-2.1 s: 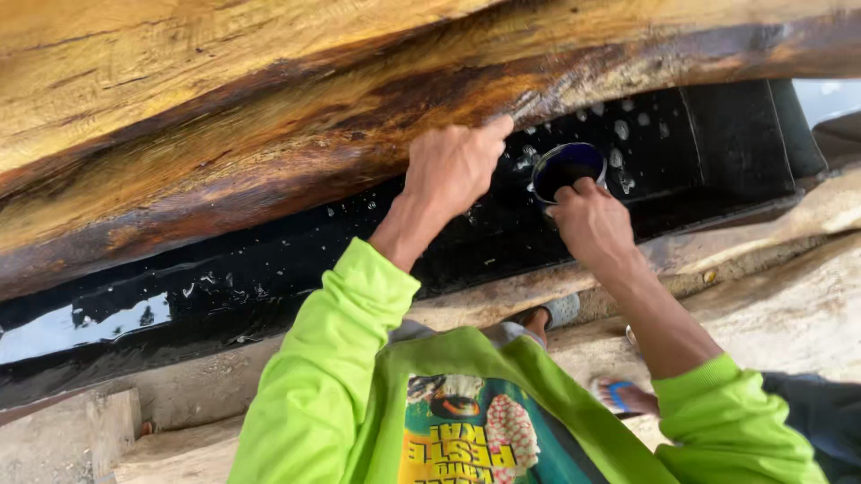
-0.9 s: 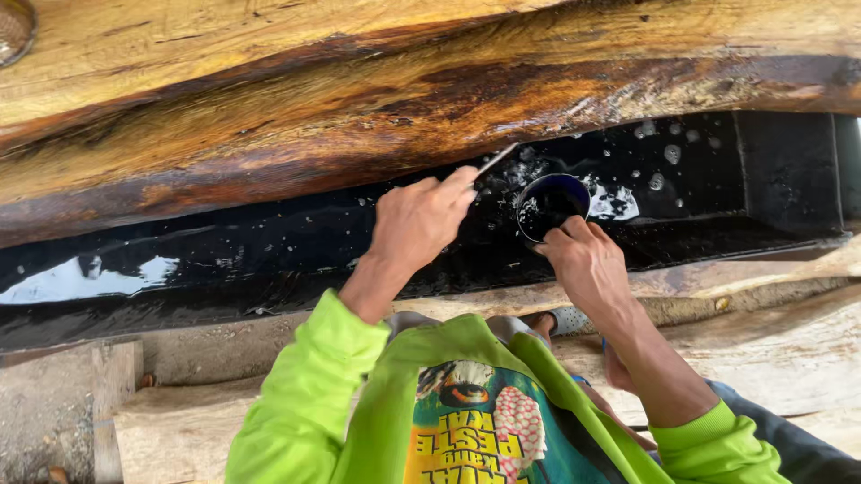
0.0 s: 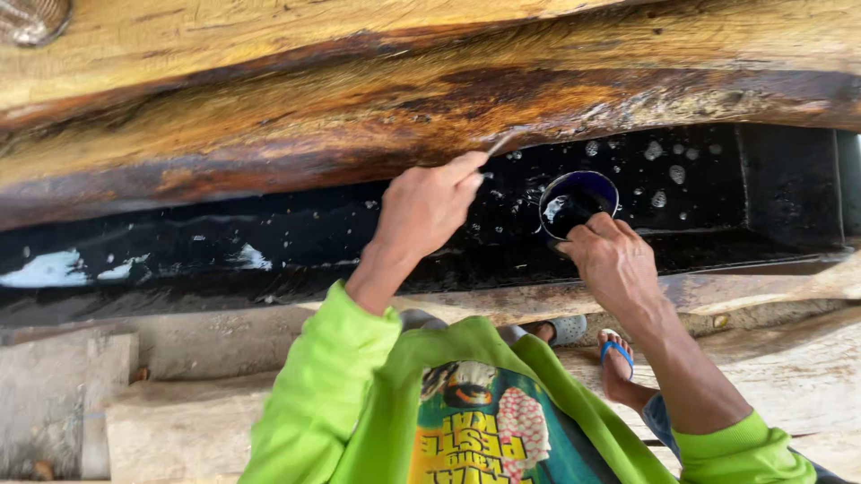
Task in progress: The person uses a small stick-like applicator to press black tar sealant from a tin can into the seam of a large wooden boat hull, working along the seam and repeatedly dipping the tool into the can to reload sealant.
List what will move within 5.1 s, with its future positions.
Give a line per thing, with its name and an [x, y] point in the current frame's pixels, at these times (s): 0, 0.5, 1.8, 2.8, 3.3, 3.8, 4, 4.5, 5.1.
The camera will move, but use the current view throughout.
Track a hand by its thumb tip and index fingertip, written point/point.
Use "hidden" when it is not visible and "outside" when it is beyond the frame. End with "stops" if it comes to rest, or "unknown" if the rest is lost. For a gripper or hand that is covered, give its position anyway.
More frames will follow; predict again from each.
screwdriver: [490, 153] [514, 146] [558, 136] [541, 134] [519, 141] [518, 142] [517, 143] [515, 145] [407, 187]
tin can with blue interior: [577, 210] [588, 207] [657, 152] [672, 116] [659, 82] [772, 75] [821, 76] [742, 67] [586, 184]
left hand: [484, 174]/[489, 150] [506, 179]/[514, 154] [533, 160]/[544, 149] [508, 168]/[519, 158] [502, 171]/[509, 156] [500, 174]/[508, 153] [501, 174]/[508, 147] [501, 174]/[505, 146] [401, 216]/[398, 187]
right hand: [563, 249]/[570, 240] [571, 247]/[585, 240] [637, 198]/[660, 185] [635, 178]/[660, 156] [642, 145]/[654, 125] [736, 136]/[732, 129] [747, 128]/[761, 123] [655, 127]/[682, 121] [568, 231]/[588, 220]

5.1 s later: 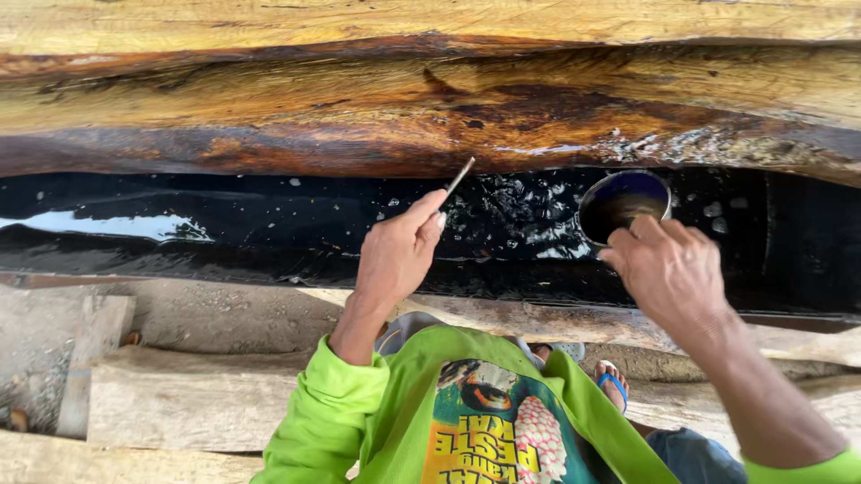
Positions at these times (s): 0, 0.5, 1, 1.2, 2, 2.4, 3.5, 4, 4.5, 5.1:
screwdriver: [449, 190] [393, 123] [407, 128] [429, 86] [502, 99] [534, 93] [622, 166] [634, 215] [587, 176] [594, 187]
tin can with blue interior: [624, 211] [572, 244] [581, 240] [582, 241] [596, 250] [600, 251] [627, 254] [616, 249] [624, 249] [632, 250]
left hand: [439, 217]/[440, 188] [379, 143]/[387, 129] [401, 141]/[399, 120] [428, 101]/[423, 94] [526, 101]/[508, 92] [586, 100]/[563, 90] [663, 159]/[630, 168] [645, 189]/[630, 190] [619, 172]/[593, 177] [618, 172]/[594, 179]
right hand: [600, 254]/[621, 247] [559, 273]/[569, 267] [564, 270]/[577, 262] [565, 270]/[577, 263] [574, 279]/[587, 272] [576, 280]/[589, 273] [607, 279]/[617, 273] [600, 273]/[611, 260] [606, 276]/[621, 267] [614, 277]/[630, 270]

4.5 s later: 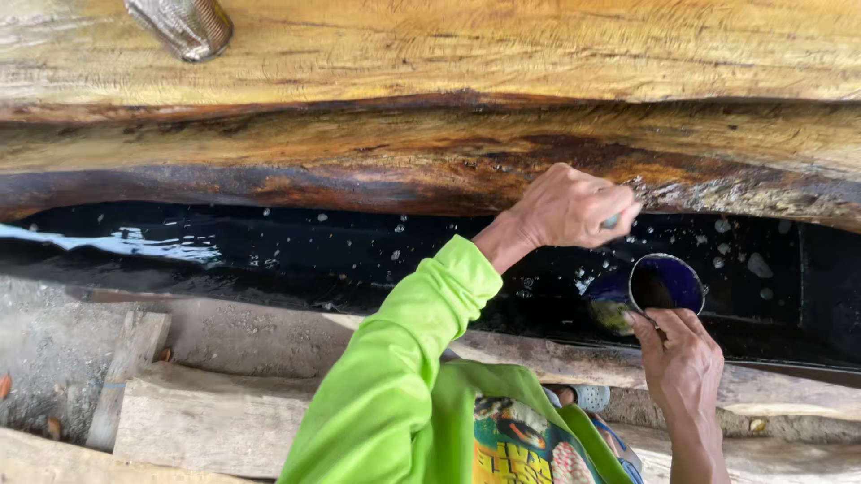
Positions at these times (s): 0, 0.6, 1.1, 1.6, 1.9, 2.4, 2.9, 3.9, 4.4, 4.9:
screwdriver: [609, 221] [617, 231] [577, 234] [584, 213] [578, 212] [615, 259] [572, 221] [615, 221] [578, 231] [590, 246]
tin can with blue interior: [648, 292] [657, 294] [648, 292] [648, 286] [632, 275] [619, 278] [624, 278] stops
left hand: [641, 219]/[615, 222] [639, 218]/[617, 224] [620, 213]/[602, 219] [614, 212]/[604, 214] [601, 200]/[582, 200] [615, 229]/[603, 229] [594, 220]/[582, 219] [631, 224]/[619, 214] [616, 228]/[607, 230] [610, 228]/[597, 227]
right hand: [630, 318]/[645, 310] [638, 319]/[654, 313] [633, 318]/[650, 314] [635, 313]/[653, 308] [618, 301]/[632, 296] [609, 304]/[617, 293] [615, 304]/[626, 297] stops

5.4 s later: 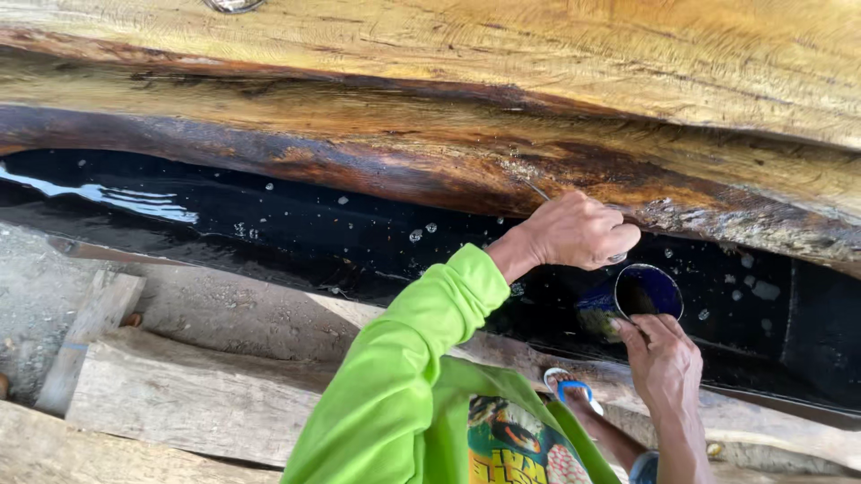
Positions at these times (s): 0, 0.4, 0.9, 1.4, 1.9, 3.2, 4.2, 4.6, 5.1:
screwdriver: [579, 226] [596, 237] [630, 263] [641, 266] [610, 245] [622, 285] [389, 220] [462, 229] [479, 228]
tin can with blue interior: [632, 300] [635, 303] [644, 305] [652, 310] [653, 309] hidden [572, 268] [629, 218] [619, 186]
left hand: [638, 248]/[620, 246] [655, 261]/[639, 255] [654, 260]/[640, 257] [677, 263]/[668, 262] [667, 276]/[658, 272] [623, 261]/[621, 252] [350, 204]/[377, 205] [466, 241]/[462, 221] [485, 252]/[481, 223]
right hand: [622, 326]/[634, 319] [624, 326]/[634, 317] [634, 327]/[645, 320] [642, 334]/[652, 323] [639, 324]/[647, 321] [537, 245]/[533, 208] [563, 301]/[572, 290] [609, 269]/[629, 253] [585, 224]/[598, 220]

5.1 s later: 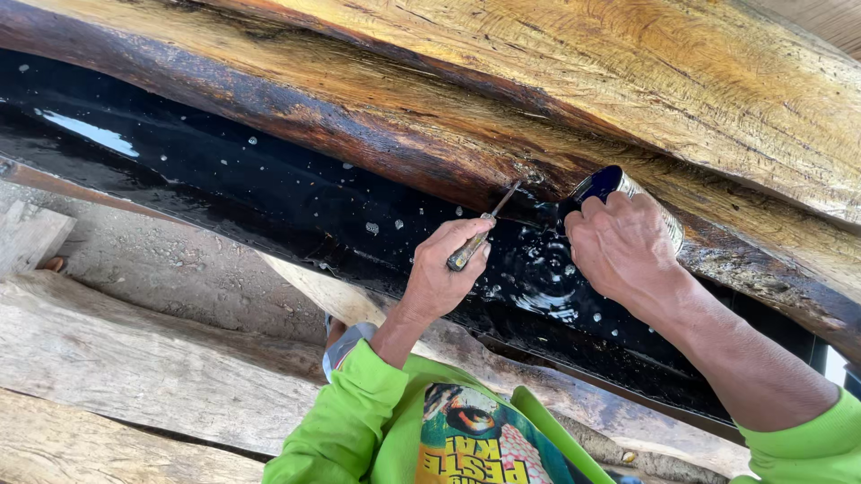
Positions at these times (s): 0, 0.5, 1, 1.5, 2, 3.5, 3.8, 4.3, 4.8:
screwdriver: [484, 226] [485, 227] [480, 237] [462, 188] [474, 191] [472, 151] [527, 174] [576, 188] [505, 158]
tin can with blue interior: [622, 208] [634, 175] [613, 255] [580, 287] [586, 286] [445, 166] [450, 193] [487, 136] [490, 189]
left hand: [486, 250]/[487, 221] [490, 254]/[491, 224] [488, 281]/[489, 237] [458, 201]/[462, 181] [462, 194]/[469, 181] [446, 192]/[443, 179] [487, 193]/[480, 183] [521, 182]/[513, 175] [491, 211]/[470, 190]
right hand: [583, 239]/[595, 236] [578, 204]/[598, 213] [593, 292]/[606, 288] [570, 309]/[569, 300] [548, 298]/[548, 285] [487, 225]/[533, 177] [496, 207]/[524, 161] [512, 201]/[520, 168] [527, 200]/[535, 162]

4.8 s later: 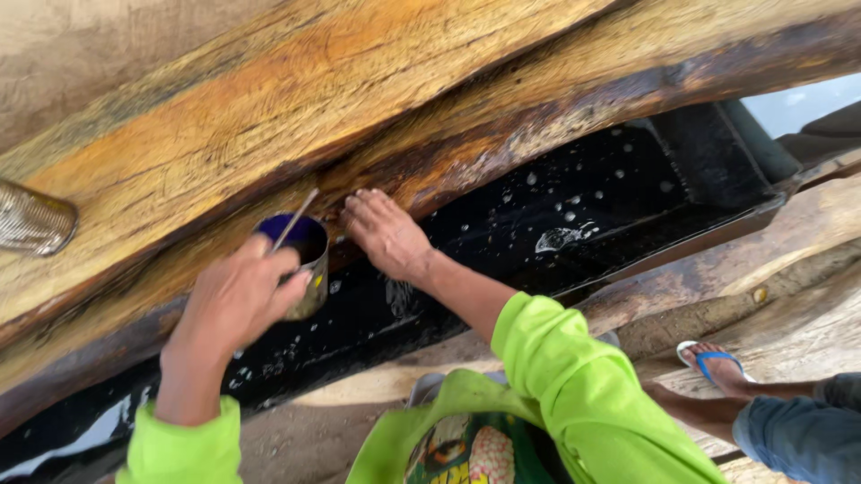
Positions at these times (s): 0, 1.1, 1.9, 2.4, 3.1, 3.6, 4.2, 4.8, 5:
screwdriver: [282, 237] [374, 300] [413, 287] [365, 309] [271, 263] [224, 275] [239, 248] [191, 279] [212, 265]
tin can with blue interior: [295, 263] [372, 300] [371, 295] [369, 313] [271, 298] [233, 315] [227, 315] [160, 357] [186, 338]
left hand: [306, 277]/[286, 275] [372, 333]/[369, 327] [404, 303]/[404, 300] [366, 344]/[354, 340] [279, 304]/[257, 303] [238, 314]/[219, 318] [247, 295]/[225, 294] [183, 325]/[167, 325] [206, 313]/[196, 306]
right hand: [354, 233]/[334, 205] [426, 292]/[444, 276] [458, 295]/[461, 283] [472, 292]/[468, 282] [461, 289]/[463, 283] [463, 287]/[466, 284] [313, 274]/[307, 215] [265, 299]/[248, 244] [265, 297]/[245, 244]

